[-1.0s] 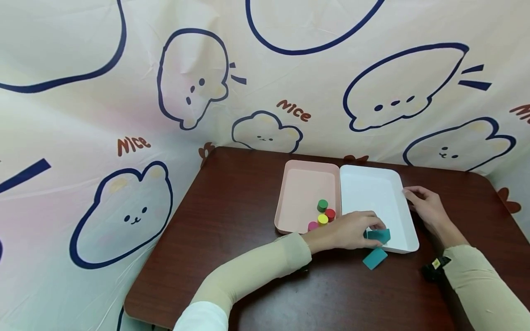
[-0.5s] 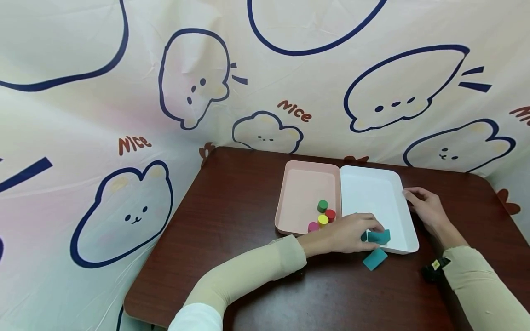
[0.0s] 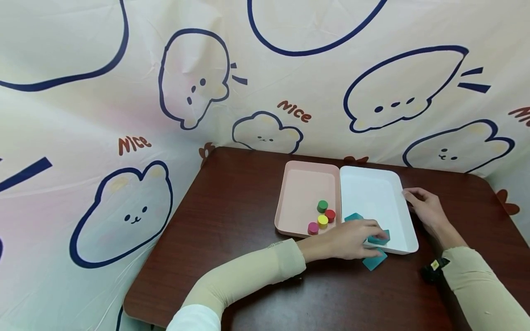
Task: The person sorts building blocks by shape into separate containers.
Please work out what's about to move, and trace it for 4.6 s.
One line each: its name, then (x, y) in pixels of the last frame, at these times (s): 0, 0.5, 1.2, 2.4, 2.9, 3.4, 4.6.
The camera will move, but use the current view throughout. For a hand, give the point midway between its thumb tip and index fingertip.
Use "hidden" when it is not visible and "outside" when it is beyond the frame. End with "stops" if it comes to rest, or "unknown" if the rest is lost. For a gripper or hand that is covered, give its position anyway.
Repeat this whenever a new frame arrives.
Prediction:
left hand: (380, 249) (377, 253) (379, 256) (378, 269) (374, 271) (378, 265) (385, 271)

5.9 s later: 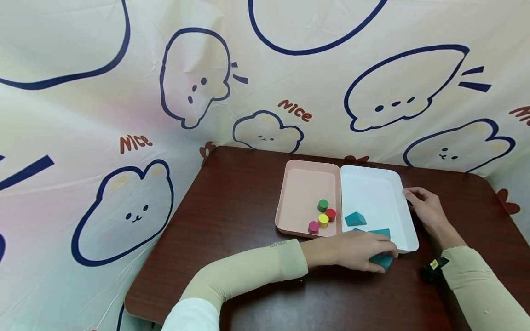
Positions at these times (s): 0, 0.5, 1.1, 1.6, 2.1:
teal wooden block: (382, 261) (381, 239) (384, 222) (381, 210) (376, 206)
left hand: (386, 266) (386, 244) (388, 223) (384, 211) (377, 208)

